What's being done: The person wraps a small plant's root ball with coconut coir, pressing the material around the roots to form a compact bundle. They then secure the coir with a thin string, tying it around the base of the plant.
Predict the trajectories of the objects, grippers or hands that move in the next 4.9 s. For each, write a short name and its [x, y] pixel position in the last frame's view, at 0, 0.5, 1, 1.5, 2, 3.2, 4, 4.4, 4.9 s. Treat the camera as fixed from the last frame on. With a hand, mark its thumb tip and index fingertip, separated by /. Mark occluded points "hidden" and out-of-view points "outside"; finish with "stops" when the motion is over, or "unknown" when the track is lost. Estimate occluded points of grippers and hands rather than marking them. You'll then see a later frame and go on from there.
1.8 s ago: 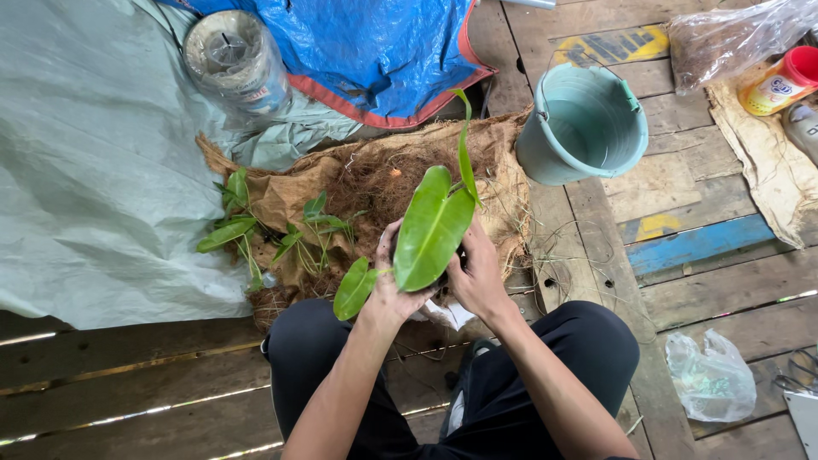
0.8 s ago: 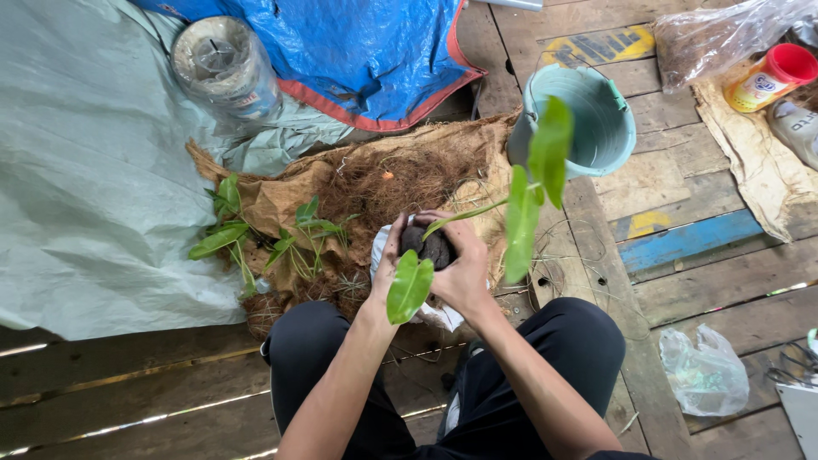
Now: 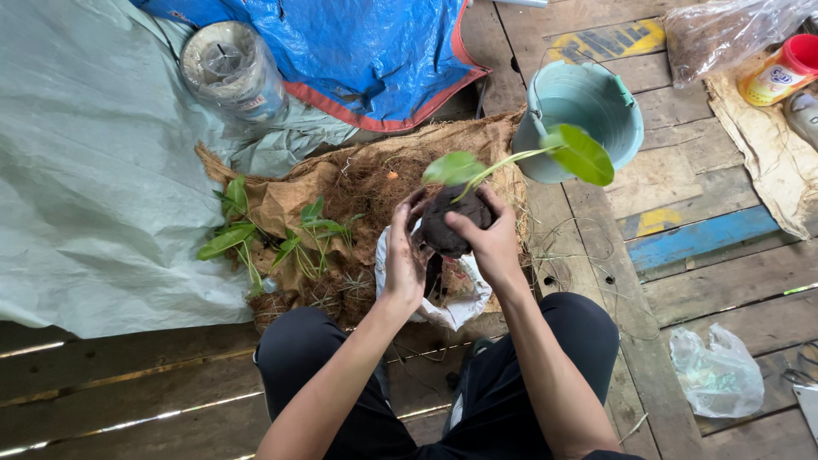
green-leaved plant with dark soil root ball: [455, 220] [422, 233] [421, 238] [419, 242] [424, 246] [412, 246] [436, 250] [463, 237] [426, 240]
left hand: [400, 207]/[420, 193] [379, 228]/[402, 210] [380, 218]/[405, 204] [375, 222]/[403, 207] [387, 230]/[412, 212] [375, 243]/[390, 220] [405, 245]/[426, 228] [431, 250]/[422, 211] [388, 239]/[407, 225]
right hand: [450, 220]/[456, 191] [396, 249]/[419, 205] [457, 220]/[441, 198] [453, 231]/[437, 219] [459, 229]/[443, 213] [447, 230]/[431, 214] [470, 230]/[448, 228] [508, 224]/[471, 212] [460, 254]/[451, 213]

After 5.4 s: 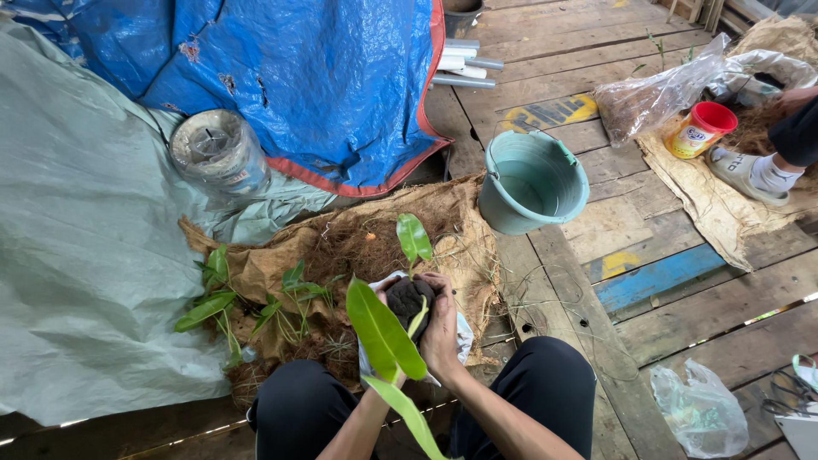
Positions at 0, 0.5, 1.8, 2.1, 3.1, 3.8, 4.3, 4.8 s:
green-leaved plant with dark soil root ball: [409, 303] [407, 303] [402, 300] [408, 305] [409, 291] [418, 286] [414, 287] [405, 294]
left hand: [382, 295]/[396, 281] [369, 305]/[383, 286] [370, 285]/[386, 274] [380, 286]/[389, 270] [381, 285]/[393, 266] [389, 260]/[390, 239] [388, 292]/[398, 262] [377, 288]/[393, 275]
right hand: [445, 297]/[420, 280] [453, 283]/[423, 268] [442, 272]/[421, 262] [430, 276]/[404, 279] [440, 267]/[412, 265] [441, 257]/[410, 255] [445, 265]/[419, 260] [435, 271]/[408, 270]

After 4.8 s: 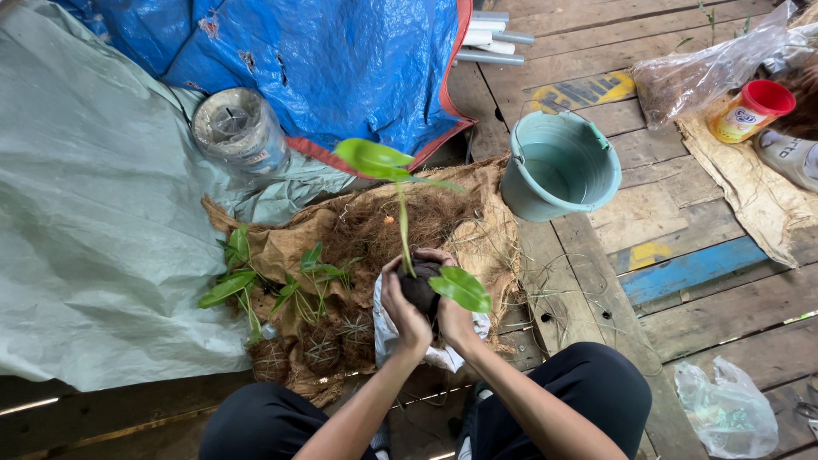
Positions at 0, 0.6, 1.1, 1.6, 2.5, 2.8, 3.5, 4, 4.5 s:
green-leaved plant with dark soil root ball: [421, 284] [424, 290] [420, 271] [421, 273] [434, 277] [430, 267] [422, 269] [422, 264] [415, 256]
left hand: [392, 277]/[409, 263] [396, 271]/[407, 258] [394, 273]/[408, 256] [397, 264]/[403, 242] [377, 264]/[395, 247] [387, 256]/[416, 244] [373, 263]/[416, 249] [387, 251]/[422, 247] [382, 251]/[410, 236]
right hand: [452, 261]/[423, 259] [448, 262]/[425, 264] [460, 258]/[434, 245] [443, 252]/[420, 247] [457, 247]/[434, 245] [467, 241]/[439, 232] [403, 266]/[411, 243] [401, 272]/[414, 233] [390, 281]/[422, 223]

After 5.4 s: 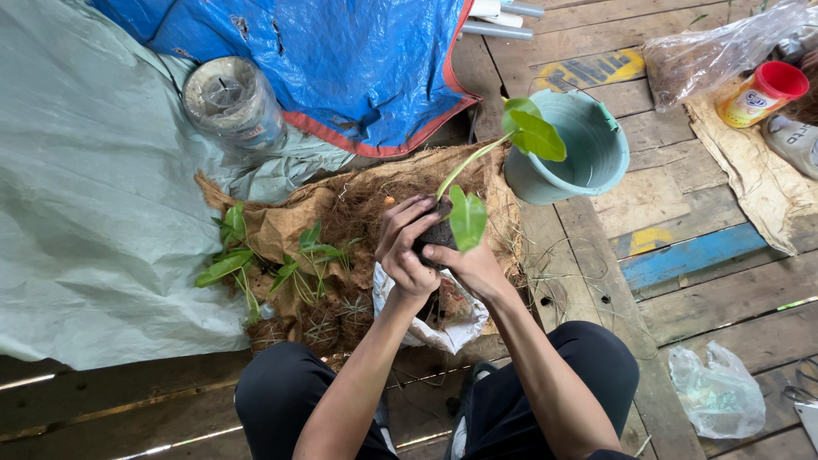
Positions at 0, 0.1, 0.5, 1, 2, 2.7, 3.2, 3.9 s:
green-leaved plant with dark soil root ball: [435, 231] [438, 230] [423, 230] [427, 236] [426, 238] [411, 230] [412, 235] [419, 243]
left hand: [414, 240]/[430, 211] [412, 244]/[423, 208] [386, 231]/[411, 207] [393, 223]/[425, 211] [385, 223]/[418, 213] [374, 207]/[407, 202] [369, 217]/[403, 207] [380, 230]/[408, 219]
right hand: [426, 253]/[436, 208] [428, 250]/[439, 205] [402, 259]/[434, 190] [435, 255]/[429, 224] [473, 228]/[457, 196] [413, 265]/[414, 234] [434, 249]/[433, 214] [418, 262]/[443, 204]

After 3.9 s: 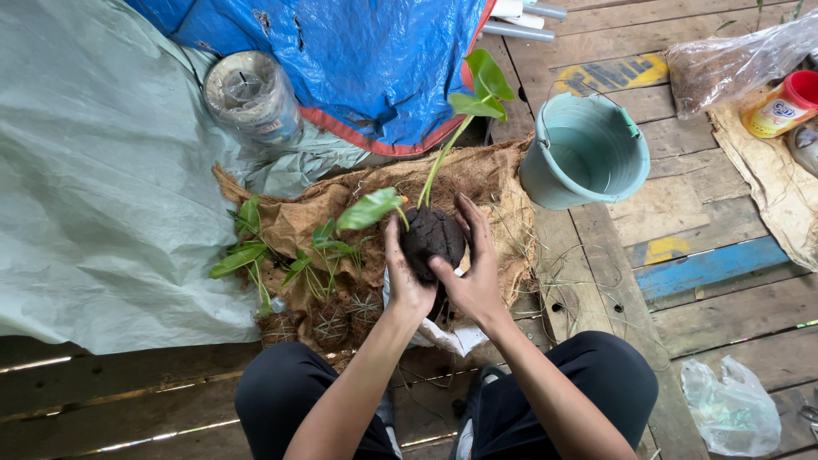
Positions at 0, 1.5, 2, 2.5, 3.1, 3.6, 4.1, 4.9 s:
green-leaved plant with dark soil root ball: [431, 240] [391, 237] [372, 236] [371, 235] [364, 228] [343, 248] [321, 257] [321, 255]
small white soil sack: [440, 309] [432, 296] [438, 294] [429, 290] [518, 309] [517, 318] stops
clump of brown coconut coir: [409, 194] [409, 194] [409, 194] [409, 194] [409, 194] [409, 194] [409, 194] [327, 150]
left hand: [392, 225]/[420, 215] [352, 222]/[378, 214] [333, 220]/[360, 210] [333, 217]/[359, 208] [324, 213]/[355, 203] [306, 237]/[328, 224] [285, 256]/[304, 240] [289, 253]/[308, 238]
right hand: [430, 260]/[457, 202] [417, 279]/[418, 242] [452, 291]/[452, 288] [442, 314]/[440, 286] [519, 291]/[517, 282] [435, 266]/[439, 251] [393, 227]/[400, 225] [390, 222]/[392, 223]

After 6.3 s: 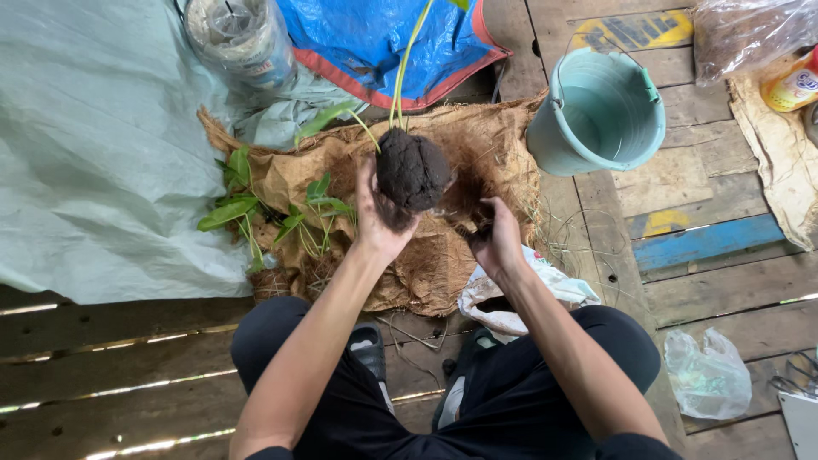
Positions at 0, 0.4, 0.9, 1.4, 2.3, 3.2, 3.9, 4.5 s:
green-leaved plant with dark soil root ball: [412, 170] [410, 179] [414, 187] [443, 200] [448, 200] [429, 221] [408, 208] [400, 212]
clump of brown coconut coir: [460, 204] [452, 218] [469, 216] [484, 217] [422, 195] [437, 197] [409, 208] [404, 206]
left hand: [365, 163]/[406, 158] [412, 193]/[397, 161] [453, 210]/[406, 155] [471, 223]/[427, 165] [373, 217]/[404, 234] [375, 206]/[393, 220] [355, 208]/[406, 209] [364, 200]/[404, 198]
right hand: [485, 203]/[479, 204] [459, 221]/[446, 224] [470, 210]/[444, 208] [481, 197]/[447, 193] [481, 193]/[444, 193] [457, 201]/[461, 196] [501, 188]/[463, 194] [446, 198]/[445, 178]

